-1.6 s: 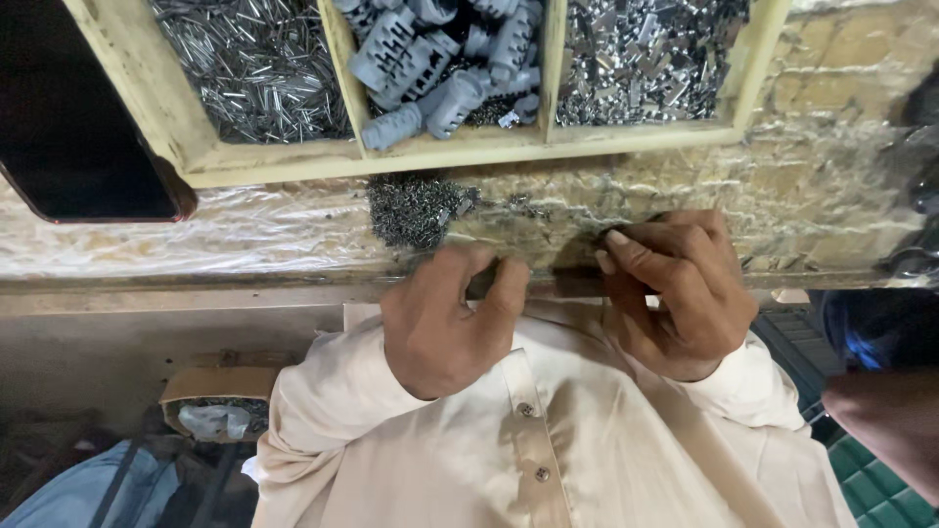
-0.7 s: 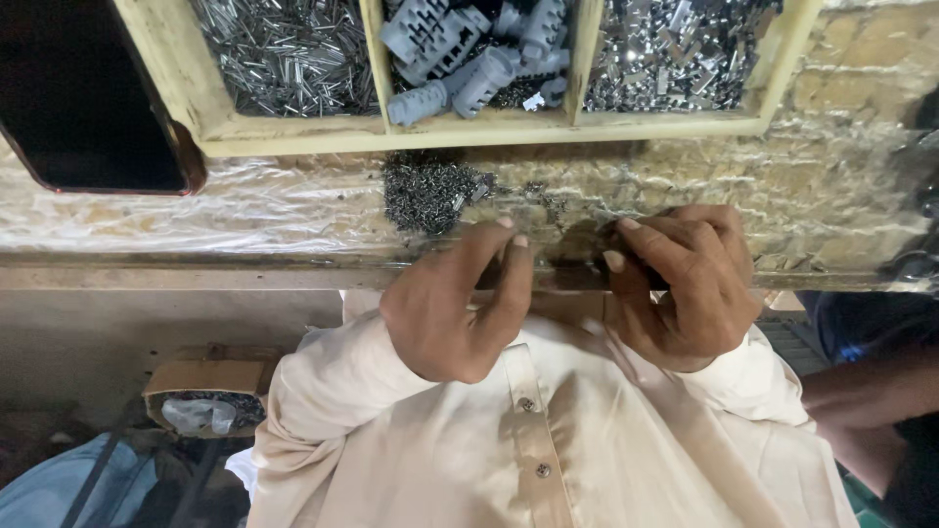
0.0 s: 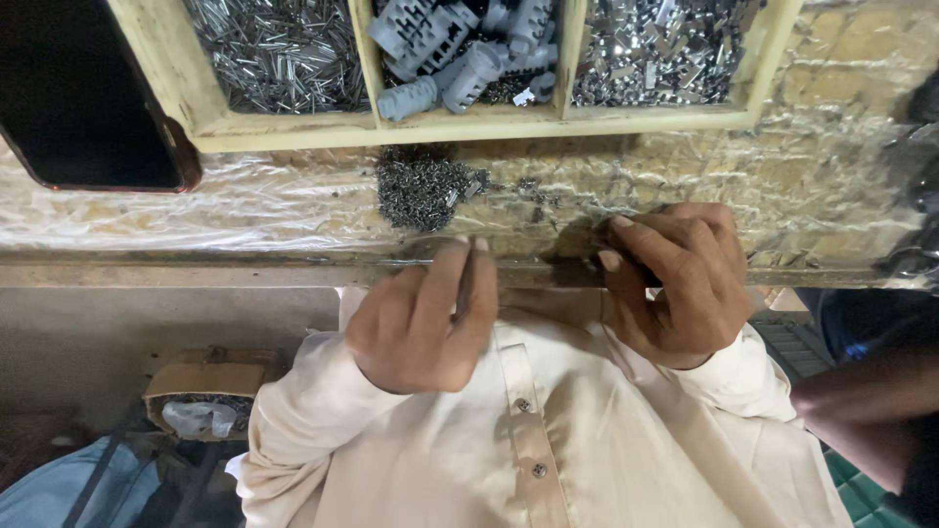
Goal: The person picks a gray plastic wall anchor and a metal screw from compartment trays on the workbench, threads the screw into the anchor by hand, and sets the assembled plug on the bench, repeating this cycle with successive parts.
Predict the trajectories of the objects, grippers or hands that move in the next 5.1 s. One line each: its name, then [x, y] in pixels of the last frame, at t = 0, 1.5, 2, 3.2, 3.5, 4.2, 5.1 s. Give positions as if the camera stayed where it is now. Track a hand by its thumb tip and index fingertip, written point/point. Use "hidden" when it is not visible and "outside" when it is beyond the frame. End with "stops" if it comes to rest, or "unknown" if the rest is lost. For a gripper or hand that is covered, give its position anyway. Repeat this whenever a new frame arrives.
small metal insert: hidden hidden hidden [515, 341] [514, 329] [560, 335] [536, 285]
left hand: [462, 257]/[486, 244] [487, 260]/[489, 256] [506, 247]/[515, 223] [502, 341]/[496, 327] [500, 330]/[503, 316] [531, 341]/[532, 327] [530, 298]/[522, 286]
right hand: [611, 239]/[626, 217] [619, 232]/[631, 221] [614, 234]/[627, 217] [600, 226]/[607, 227] [560, 380]/[538, 363] [586, 318]/[583, 311] [458, 68]/[410, 34]

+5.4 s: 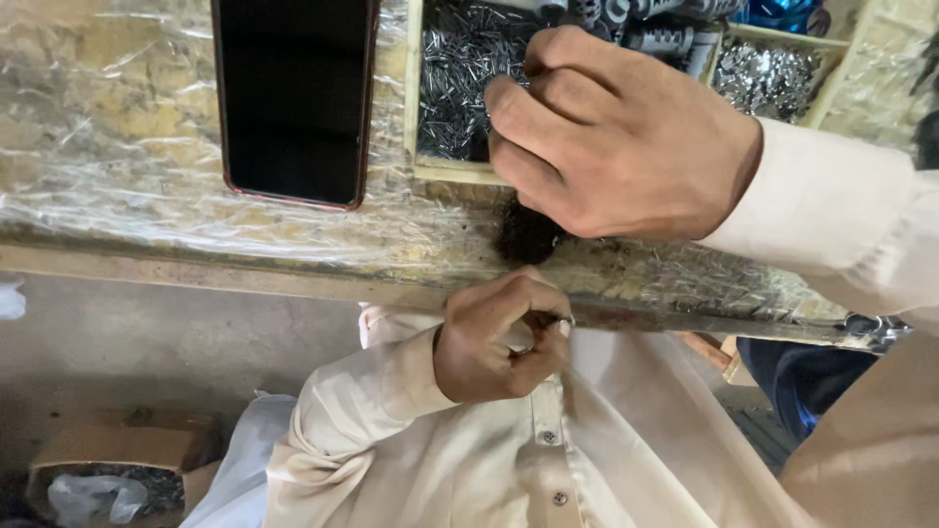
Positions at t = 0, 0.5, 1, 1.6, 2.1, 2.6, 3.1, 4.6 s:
gray slotted plastic cylinder: [593, 161] [593, 161] [593, 161] [593, 161] [593, 161] [593, 161] [601, 337] [586, 384]
small metal insert: [569, 324] [570, 318] [570, 330] [570, 345] [578, 352] [556, 335] [538, 374] hidden
left hand: [558, 327]/[564, 314] [558, 325]/[561, 312] [557, 341]/[557, 326] [555, 344]/[559, 335] [572, 352]/[575, 333] [541, 339]/[551, 329] [535, 371]/[541, 365] [567, 394]/[552, 376]
right hand: [567, 162]/[549, 137] [557, 169]/[521, 126] [509, 221]/[500, 207] [598, 331]/[612, 331] [584, 342]/[604, 331] [660, 217]/[681, 175] [601, 325]/[603, 322] [613, 372]/[616, 360]

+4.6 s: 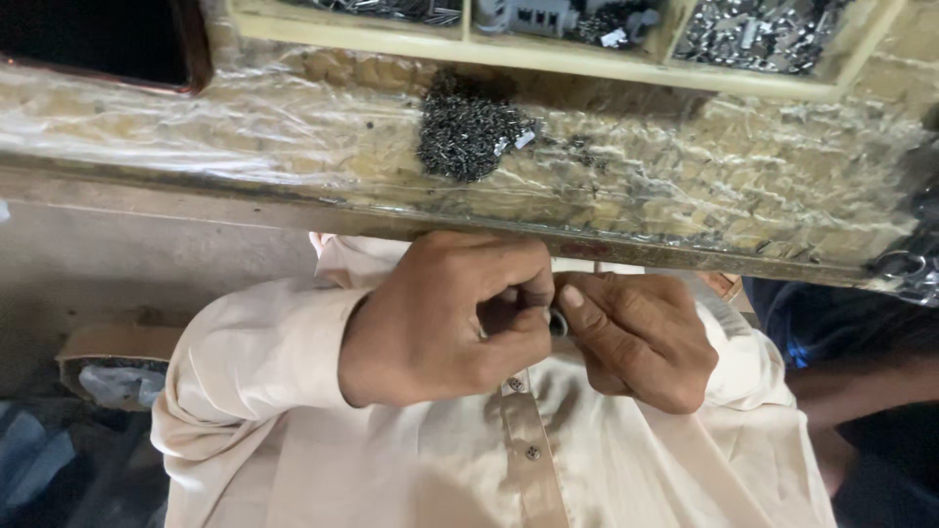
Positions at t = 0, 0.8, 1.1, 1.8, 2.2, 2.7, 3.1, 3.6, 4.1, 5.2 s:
gray slotted plastic cylinder: [558, 320] hidden hidden [516, 325] [510, 262] [496, 253] [519, 308] [545, 372] [508, 324] [508, 300]
blue metal cap: hidden hidden hidden hidden [595, 263] [595, 249] [549, 273] [568, 385] [519, 324] [514, 298]
left hand: [532, 331]/[517, 311] [556, 276]/[551, 276] [526, 279]/[537, 275] [506, 334]/[520, 320] [502, 281]/[521, 265] [500, 267]/[485, 258] [528, 269]/[527, 252] [525, 371]/[553, 334] [515, 341]/[526, 304] [509, 308]/[516, 274]
right hand: [595, 304]/[596, 295] outside outside [631, 267]/[663, 215] [608, 277]/[594, 234] [629, 262]/[614, 222] [561, 283]/[584, 256] [592, 399]/[611, 382] [772, 170]/[789, 157] [786, 160]/[820, 138]

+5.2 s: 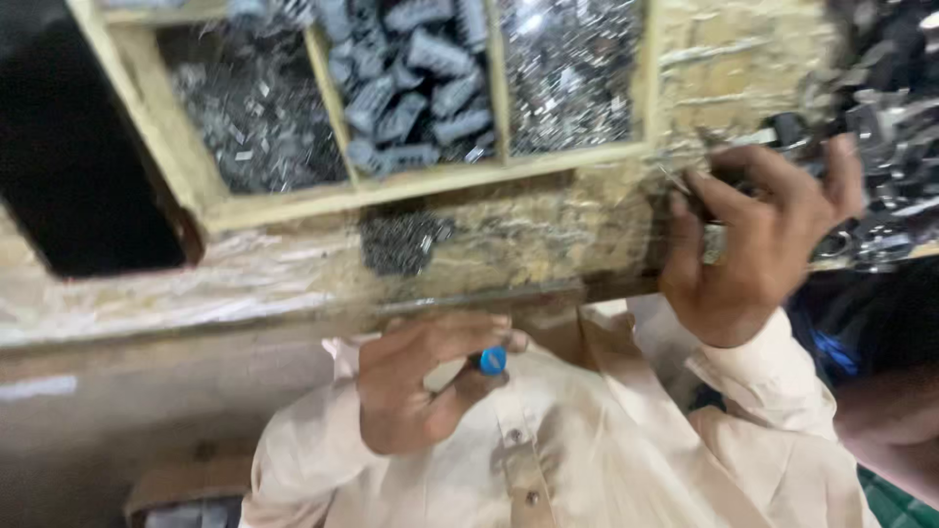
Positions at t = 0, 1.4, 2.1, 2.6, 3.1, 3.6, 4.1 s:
small metal insert: hidden hidden [499, 396] [490, 380] [535, 344] [542, 347] [521, 348]
left hand: [494, 370]/[486, 338] [508, 416]/[515, 362] [490, 401]/[468, 384] [476, 377]/[482, 362] [523, 355]/[518, 344] [523, 358]/[526, 339] [509, 359]/[513, 344]
right hand: [678, 187]/[686, 167] [543, 387]/[536, 383] [576, 281]/[565, 267] [570, 365]/[549, 356] [560, 346]/[556, 336] [552, 339]/[549, 332] [537, 351]/[533, 340]

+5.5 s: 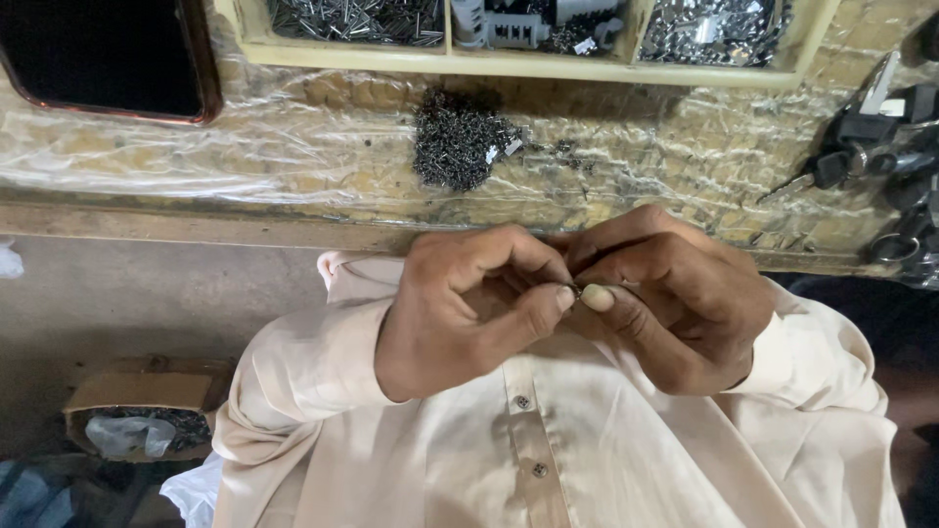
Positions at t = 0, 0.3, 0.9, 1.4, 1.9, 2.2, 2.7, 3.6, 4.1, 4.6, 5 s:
gray slotted plastic cylinder: [468, 21] [468, 21] [468, 21] [468, 21] [468, 21] [468, 21] [468, 21] hidden hidden [562, 297] [553, 323]
small metal insert: [577, 292] [564, 287] [539, 276] [531, 263] [527, 267] [544, 280] [554, 289] [528, 279] [529, 263] [536, 331] hidden
left hand: [552, 298]/[551, 282] [515, 303]/[506, 297] [527, 287]/[522, 273] [513, 269]/[519, 252] [516, 272]/[517, 269] [524, 276]/[529, 266] [546, 299]/[547, 281] [511, 282]/[513, 268] [516, 266]/[521, 254] [519, 328]/[525, 315] [524, 321]/[524, 314]
right hand: [597, 284]/[597, 271] [491, 278]/[520, 199] [513, 45]/outside [539, 58]/[516, 19] [595, 291]/[630, 264] [580, 276]/[582, 266] [583, 289]/[592, 278] [559, 95]/[578, 50] [551, 117]/[555, 47] [580, 312]/[563, 276] [580, 318]/[575, 278]

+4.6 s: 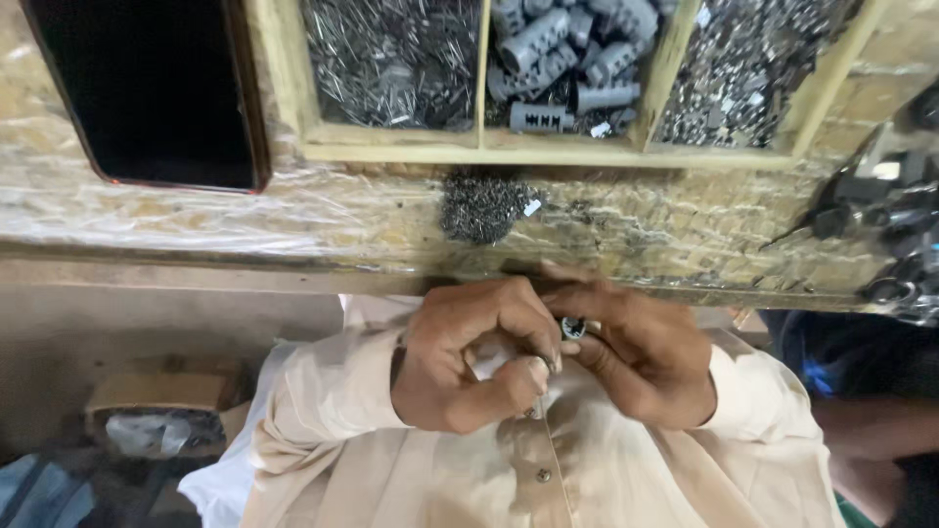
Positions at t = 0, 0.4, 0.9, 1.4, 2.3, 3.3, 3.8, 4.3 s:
gray slotted plastic cylinder: [572, 327] [562, 352] [566, 362] [514, 368] hidden [532, 286] [544, 284] hidden
blue metal cap: hidden hidden hidden hidden hidden [574, 289] [580, 314] hidden
left hand: [532, 362]/[538, 350] [537, 355]/[536, 348] [540, 369]/[529, 359] [543, 360]/[550, 345] [526, 311]/[534, 309] [532, 296]/[515, 297] [534, 297]/[535, 289] [522, 323]/[534, 276]
right hand: [589, 338]/[573, 305] [589, 343]/[584, 309] [599, 355]/[588, 325] [655, 348]/[655, 323] outside [579, 317]/[574, 274] [588, 316]/[550, 285] [555, 339]/[552, 328]

